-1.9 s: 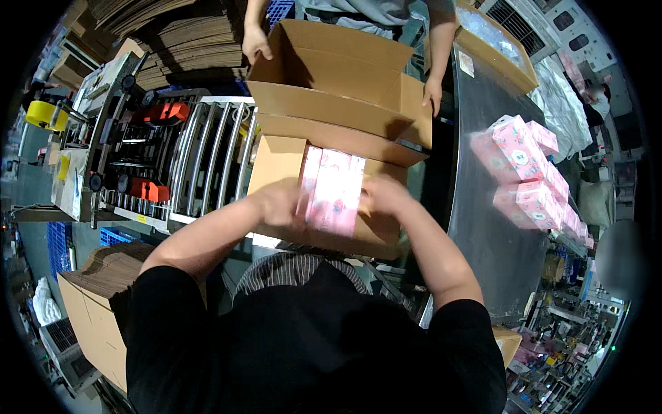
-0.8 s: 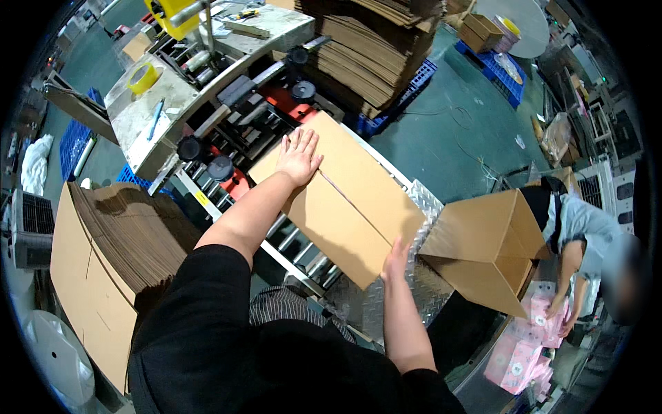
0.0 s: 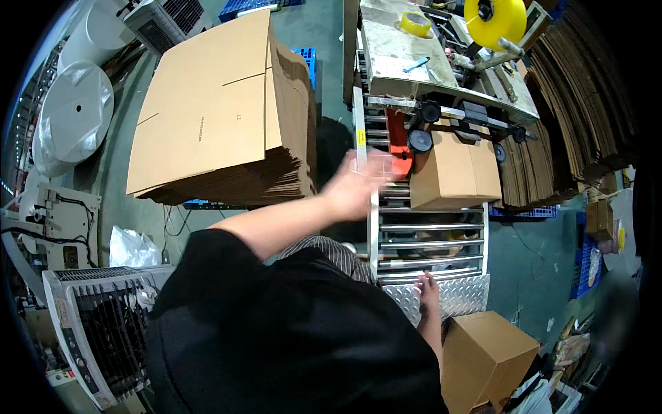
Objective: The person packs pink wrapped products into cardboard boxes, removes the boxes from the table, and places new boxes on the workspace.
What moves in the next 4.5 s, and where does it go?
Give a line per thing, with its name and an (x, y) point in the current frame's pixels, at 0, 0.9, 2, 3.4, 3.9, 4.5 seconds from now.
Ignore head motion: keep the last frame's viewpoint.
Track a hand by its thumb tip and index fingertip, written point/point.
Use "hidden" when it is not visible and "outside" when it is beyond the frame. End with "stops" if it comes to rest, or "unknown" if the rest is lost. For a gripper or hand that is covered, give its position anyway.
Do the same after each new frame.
brown cardboard box: (205, 109) outside (423, 375) (425, 379) (433, 327) (426, 357)
right hand: (424, 276)/(425, 271) (430, 352)/(491, 334) (434, 390)/(442, 391) (406, 399)/(425, 390) (408, 386)/(409, 378) (411, 384)/(435, 385)

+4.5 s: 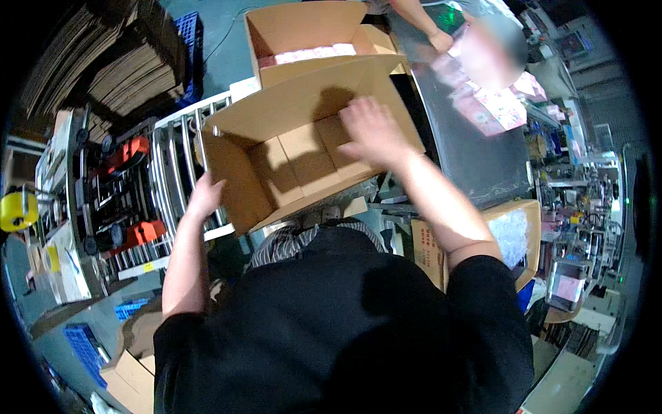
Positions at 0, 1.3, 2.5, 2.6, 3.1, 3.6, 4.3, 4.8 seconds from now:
brown cardboard box: (308, 150) (293, 143) (323, 168) (321, 168) (337, 153) (329, 136) stops
small clear plastic packet: hidden (476, 242) (342, 177) (347, 174) (370, 162) hidden hidden hidden
pink tissue pack: hidden hidden (499, 82) (499, 82) (499, 82) (506, 89) (461, 66) (457, 62)
pink tissue pack: hidden (497, 114) (497, 114) (497, 114) (497, 114) (501, 112) (461, 95) (461, 94)
pink tissue pack: hidden hidden hidden hidden (507, 77) (507, 77) (505, 78) (492, 105)
left hand: (227, 178)/(221, 166) (244, 186)/(231, 168) (253, 203)/(245, 201) (255, 198)/(244, 200) (361, 119)/(351, 115) (497, 93)/(485, 75) (466, 129)/(471, 94) (470, 130)/(468, 93)
right hand: (347, 158)/(347, 122) (480, 228)/(482, 237) (356, 143)/(342, 136) (410, 153)/(371, 142) (574, 154)/(580, 134) (512, 115)/(503, 117) (507, 97)/(518, 90) (513, 89)/(527, 81)

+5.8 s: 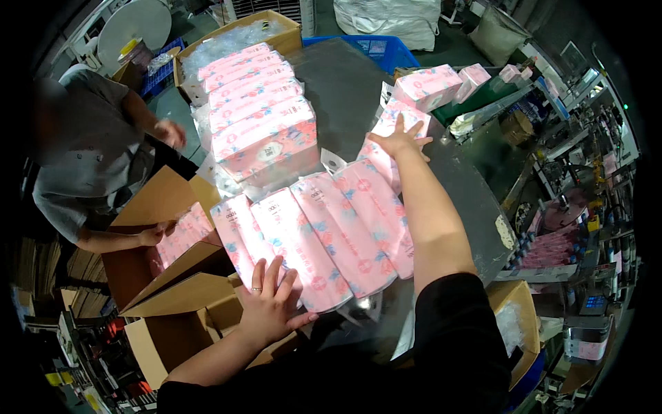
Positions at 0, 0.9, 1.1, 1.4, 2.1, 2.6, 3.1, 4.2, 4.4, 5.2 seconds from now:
pink tissue pack: (240, 238) (261, 241) (238, 281) (130, 367) (180, 347) (179, 339) stops
pink tissue pack: (300, 248) (313, 239) (303, 282) (164, 362) (198, 343) (192, 332) stops
pink tissue pack: (343, 234) (351, 231) (336, 281) (198, 348) (225, 339) (205, 324) stops
pink tissue pack: (378, 212) (387, 221) (378, 276) (239, 330) (241, 326) (220, 313) stops
pink tissue pack: (395, 140) (380, 242) (313, 329) (199, 381) (248, 322) (231, 330) hidden hidden hidden hidden
pink tissue pack: hidden hidden hidden hidden (389, 158) (389, 158) (291, 239) (255, 237) (255, 258) (260, 280)
pink tissue pack: hidden hidden hidden hidden (302, 117) (302, 117) (302, 117) (301, 224) (296, 234) (302, 253)
pink tissue pack: hidden hidden hidden hidden hidden (384, 115) (384, 115) (348, 235) (345, 240) (345, 240)
pink tissue pack: hidden hidden hidden hidden hidden hidden (433, 76) (433, 76) (374, 99) (382, 223)
pink tissue pack: hidden hidden hidden hidden hidden hidden (430, 99) (430, 99) (430, 99) (392, 120)
left hand: (312, 317)/(287, 272) (258, 234)/(286, 226) (213, 263)/(244, 245) (138, 325)/(158, 319) (222, 375)/(217, 349) (229, 372)/(228, 362) (305, 281)/(292, 241) (309, 278)/(292, 230) (305, 300)/(292, 254) (272, 290)/(241, 261)
right hand: (372, 135)/(406, 112) (425, 198)/(399, 191) (389, 228)/(366, 220) (254, 304)/(254, 296) (275, 353)/(249, 337) (248, 293)/(232, 271) (324, 237)/(329, 192) (351, 225)/(359, 221) (357, 125)/(391, 99) (384, 136)/(408, 103)

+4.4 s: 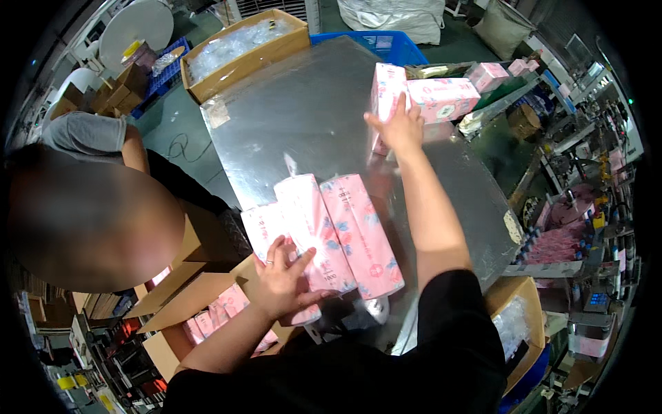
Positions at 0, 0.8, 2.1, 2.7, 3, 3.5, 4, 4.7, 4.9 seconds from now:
brown cardboard box: (219, 321) (219, 321) (219, 321) (219, 321) (219, 321) (219, 321) (220, 336) (215, 339) (222, 333)
pink tissue pack: (277, 259) (283, 279) (160, 389) (180, 364) (190, 356) (184, 359) (187, 358) hidden hidden
pink tissue pack: (316, 234) (320, 252) (185, 371) (197, 351) (206, 345) (207, 346) (203, 347) hidden hidden
pink tissue pack: (362, 236) (362, 236) (199, 363) (211, 344) (211, 344) (211, 344) (211, 347) (184, 343) hidden
pink tissue pack: (389, 101) (397, 221) (232, 336) (248, 317) (231, 325) (241, 323) (237, 324) (208, 320) hidden
pink tissue pack: (443, 99) (405, 120) (240, 338) (248, 316) (227, 327) (239, 326) (235, 332) hidden hidden
left hand: (325, 296)/(312, 253) (292, 288)/(260, 260) (149, 347)/(166, 343) (194, 375)/(182, 337) (208, 366)/(201, 337) (209, 366)/(193, 347) (171, 369)/(166, 366) (196, 350)/(166, 353) (186, 348)/(182, 352)
right hand: (371, 126)/(404, 100) (397, 136)/(419, 103) (220, 301)/(230, 300) (259, 312)/(263, 298) (259, 344)/(235, 318) (260, 350)/(244, 342) (279, 260)/(293, 237) (218, 306)/(207, 288) (256, 306)/(245, 288)

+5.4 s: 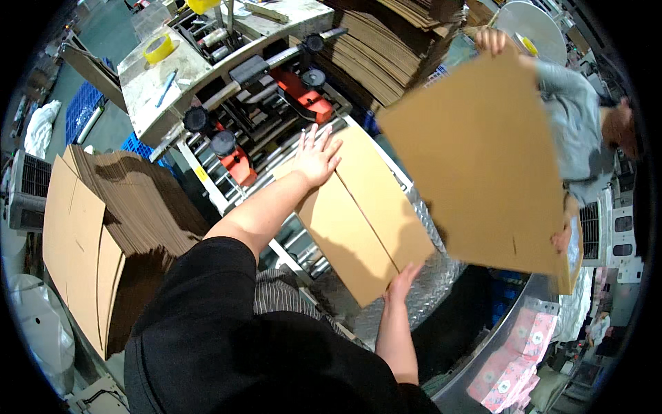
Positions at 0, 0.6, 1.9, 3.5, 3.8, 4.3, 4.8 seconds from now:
brown cardboard box: (357, 212) (304, 136) hidden hidden hidden hidden hidden
brown cardboard box: (78, 248) (78, 248) (301, 337) (407, 362) (363, 288) (402, 342) (357, 301)
left hand: (340, 161)/(340, 142) (289, 233)/(285, 187) unknown
right hand: (409, 263)/(421, 260) (363, 164)/(368, 164) (450, 385)/(461, 376) (427, 347)/(437, 327) (437, 326)/(450, 324) (379, 329)/(380, 310) (394, 359)/(424, 346)

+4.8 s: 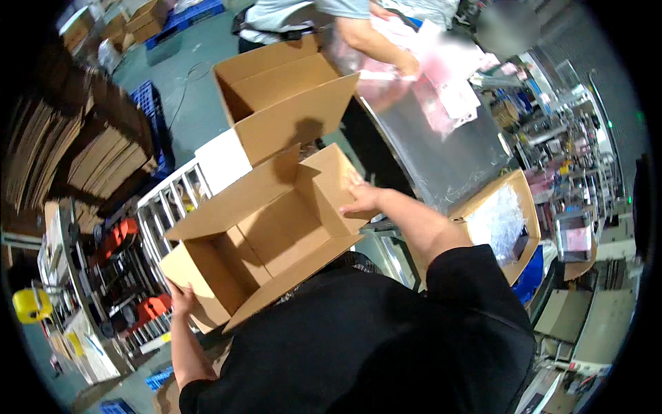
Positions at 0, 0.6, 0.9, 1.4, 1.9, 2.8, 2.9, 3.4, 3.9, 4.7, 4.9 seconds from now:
brown cardboard box: (271, 238) (287, 195) (279, 198) (283, 196) (301, 197) (304, 211) (301, 183) stops
small clear plastic packet: hidden hidden hidden (488, 237) (428, 188) hidden hidden hidden hidden hidden hidden
pink tissue pack: hidden hidden hidden hidden hidden hidden hidden (392, 44) (392, 71) (397, 85) (399, 93)
pink tissue pack: hidden hidden hidden hidden hidden hidden hidden (413, 59) (420, 76) (422, 99) (423, 105)
pink tissue pack: hidden hidden hidden hidden hidden hidden hidden (442, 86) (432, 72) (458, 164) (454, 152)
pink tissue pack: hidden hidden hidden hidden hidden hidden hidden (429, 44) (418, 44) (455, 100) (455, 100)
left hand: (190, 282)/(169, 275) (233, 240)/(211, 227) (230, 241)/(205, 230) (234, 239)/(212, 229) (243, 256)/(239, 238) (240, 226)/(213, 213) (257, 197)/(242, 176) (425, 69)/(416, 57) (432, 108)/(413, 93) (420, 129)/(414, 107) (423, 141)/(417, 120)
right hand: (345, 212)/(347, 174) (478, 209)/(483, 204) (460, 233)/(467, 231) (485, 231)/(486, 229) (422, 172)/(422, 169) (492, 254)/(496, 249) (494, 234)/(498, 226) (444, 92)/(449, 74) (430, 51)/(432, 32) (469, 186)/(475, 153) (456, 180)/(469, 153)

